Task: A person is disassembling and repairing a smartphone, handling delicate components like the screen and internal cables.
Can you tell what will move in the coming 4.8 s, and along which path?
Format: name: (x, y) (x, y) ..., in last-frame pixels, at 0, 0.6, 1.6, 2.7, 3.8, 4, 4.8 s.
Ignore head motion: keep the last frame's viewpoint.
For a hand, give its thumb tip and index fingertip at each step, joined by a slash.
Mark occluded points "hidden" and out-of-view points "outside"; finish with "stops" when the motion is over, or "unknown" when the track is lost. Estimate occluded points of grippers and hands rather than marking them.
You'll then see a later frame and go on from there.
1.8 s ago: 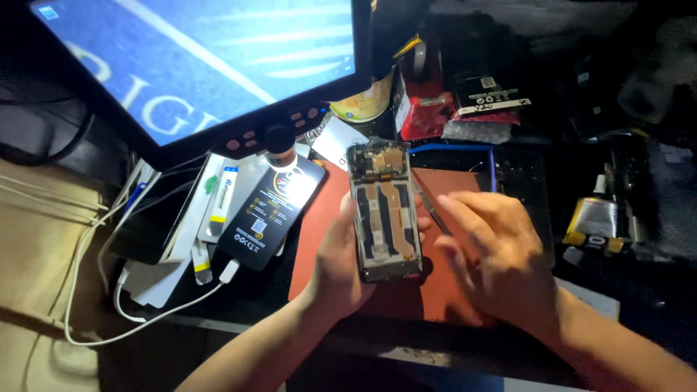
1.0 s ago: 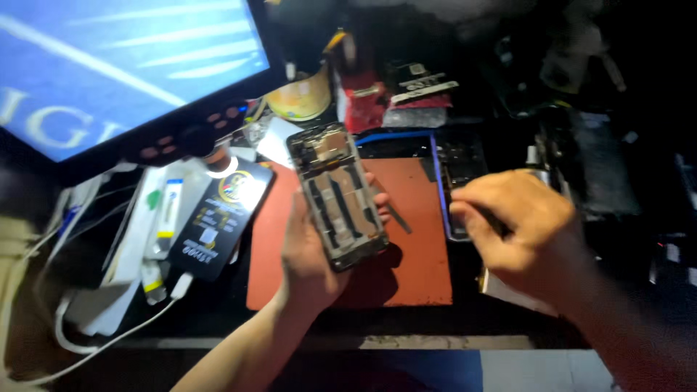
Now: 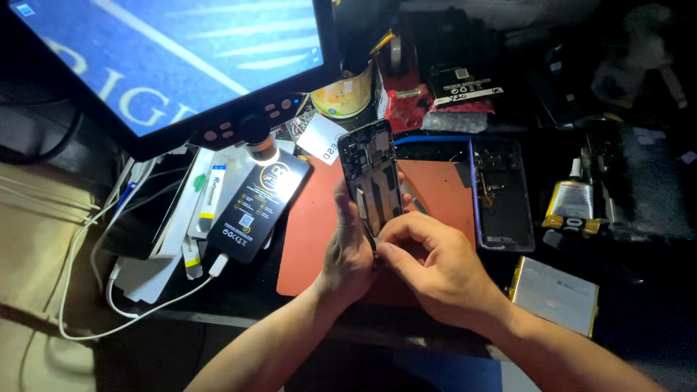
opened smartphone chassis: (372, 187) (372, 186) (377, 197) (373, 200) (386, 204) (390, 180) (374, 202)
silver phone battery: (555, 295) (555, 295) (551, 295) (456, 287) (469, 302) stops
left hand: (341, 202)/(372, 170) (335, 200)/(378, 173) (325, 182)/(383, 169) (341, 193)/(386, 178) (351, 193)/(394, 175) (360, 196)/(403, 176) (354, 200)/(380, 193)
right hand: (381, 247)/(379, 254) (377, 251)/(376, 248) (548, 329)/(555, 271) (437, 282)/(438, 240) (392, 212)/(387, 215) (381, 204)/(386, 224) (389, 196)/(401, 225)

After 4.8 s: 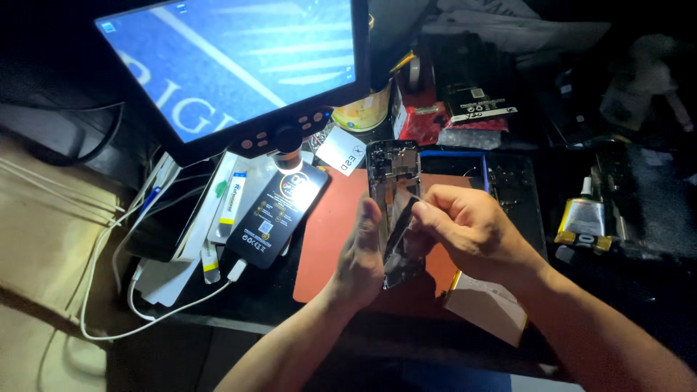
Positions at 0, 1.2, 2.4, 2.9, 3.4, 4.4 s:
opened smartphone chassis: (394, 212) (384, 195) (402, 222) (411, 228) (420, 233) (421, 231)
left hand: (375, 210)/(399, 204) (376, 218)/(376, 175) (379, 202)/(420, 211) (397, 221)/(429, 219) (406, 217)/(433, 222) (411, 225)/(433, 211)
right hand: (409, 207)/(420, 235) (388, 232)/(394, 234) (425, 202)/(429, 196) (412, 198)/(421, 197) (416, 197)/(428, 200) (415, 201)/(431, 205)

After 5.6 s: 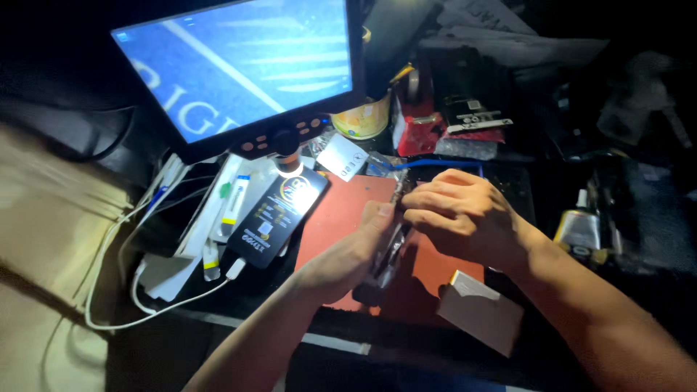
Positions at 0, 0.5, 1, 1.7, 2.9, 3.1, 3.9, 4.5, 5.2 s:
opened smartphone chassis: (390, 240) (398, 239) (398, 238) (388, 220) (401, 223) (397, 221) (364, 200) (375, 205) (410, 205)
silver phone battery: (480, 313) (480, 313) (480, 313) (480, 313) (480, 313) (480, 313) (474, 301) (562, 325) (572, 311)
black screen panel with green sticker: hidden hidden hidden hidden hidden hidden (335, 205) (342, 199) (378, 216)
left hand: (395, 211)/(402, 233) (400, 207)/(407, 231) (389, 209)/(401, 227) (394, 211)/(397, 205) (395, 218)/(408, 192) (374, 220)/(413, 202) (340, 201)/(384, 192) (348, 210)/(389, 187) (362, 202)/(370, 188)
right hand: (411, 219)/(410, 223) (420, 211)/(421, 219) (411, 208)/(416, 214) (424, 223)/(420, 214) (408, 211)/(424, 205) (412, 202)/(432, 195) (449, 318)/(460, 267) (547, 361)/(548, 298) (428, 269)/(427, 202)

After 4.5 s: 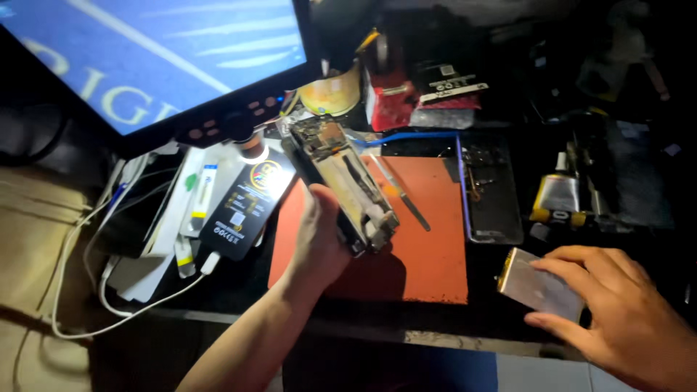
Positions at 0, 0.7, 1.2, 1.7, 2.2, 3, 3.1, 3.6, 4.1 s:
opened smartphone chassis: (345, 183) (383, 180) (607, 74) (656, 60) (605, 69) (345, 198) (332, 196) (332, 202) (338, 209)
black screen panel with green sticker: (310, 180) (354, 193) (440, 204) (542, 180) (528, 187) (505, 189) stops
left hand: (314, 191)/(360, 162) (331, 181)/(341, 165) (421, 188)/(427, 181) (539, 188)/(537, 177) (531, 200)/(512, 176) (302, 162)/(354, 151) (283, 161)/(342, 160) (278, 162)/(349, 170) (287, 166)/(356, 179)
right hand: (528, 323)/(527, 262) (403, 245)/(400, 175) (566, 168)/(598, 101) (595, 154)/(662, 89) (559, 160)/(605, 100) (370, 264)/(379, 182) (357, 272)/(360, 187) (362, 275)/(357, 202) (364, 272)/(361, 202)

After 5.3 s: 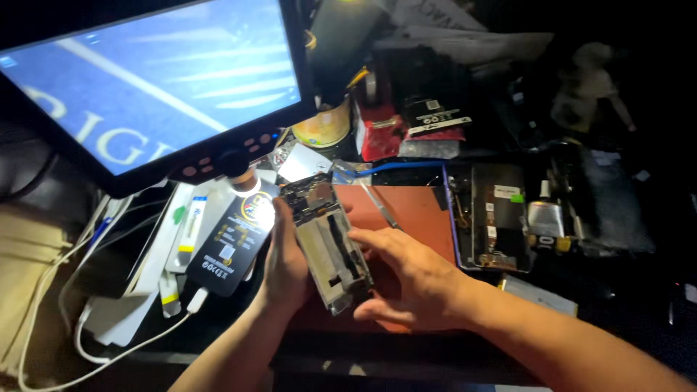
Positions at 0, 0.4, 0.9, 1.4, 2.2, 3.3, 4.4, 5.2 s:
opened smartphone chassis: (327, 244) (326, 248) (337, 259) (373, 242) stops
screen panel with orange flex cable and blue film: hidden hidden hidden hidden (380, 208) (455, 179) (485, 222) (471, 223)
black printed screen packaging sleeve: (433, 106) (433, 106) (425, 110) (446, 102) (371, 185) (401, 197) (425, 126) (419, 118)
left hand: (274, 203)/(348, 209) (278, 208)/(341, 213) (363, 202)/(346, 195) (413, 215)/(352, 170) (348, 184)/(369, 169) (415, 239)/(390, 162) (439, 126)/(398, 118) (397, 155)/(412, 143)
right hand: (359, 311)/(353, 232) (418, 174)/(419, 159) (429, 141)/(424, 114) (475, 141)/(465, 107) (409, 269)/(402, 236) (514, 160)/(492, 167) (488, 174)/(480, 177) (459, 222)/(447, 195)

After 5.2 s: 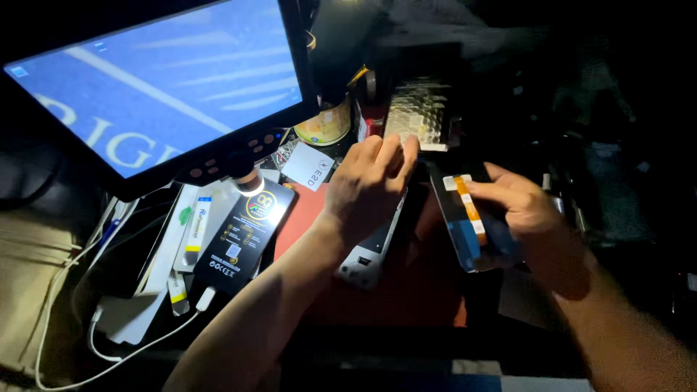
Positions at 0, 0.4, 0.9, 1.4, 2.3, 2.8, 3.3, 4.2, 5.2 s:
opened smartphone chassis: (372, 242) (372, 242) (364, 228) (357, 229) (352, 229) (352, 229) (352, 229) (361, 228) (348, 231)
screen panel with orange flex cable and blue film: (473, 215) (454, 218) (441, 203) (421, 197) (414, 212) (414, 214) (416, 214) (427, 207) (444, 195)
black printed screen packaging sleeve: (419, 112) (416, 98) stops
digital microscope with monitor: (163, 84) (163, 84) (163, 84) (163, 84) (172, 86) (151, 86) (207, 78) stops
left hand: (399, 150)/(413, 137) (391, 183)/(360, 164) (375, 208)/(353, 192) (352, 202)/(334, 195) (261, 168)/(225, 170) (244, 182)/(221, 172) (287, 163)/(254, 166) (372, 214)/(341, 200) (338, 205)/(323, 219)
right hand: (461, 214)/(449, 188) (456, 201)/(442, 186) (438, 196)/(428, 183) (435, 180)/(394, 192) (434, 191)/(385, 206) (433, 193)/(386, 206) (436, 192)/(388, 205) (455, 184)/(397, 199) (473, 183)/(418, 182)

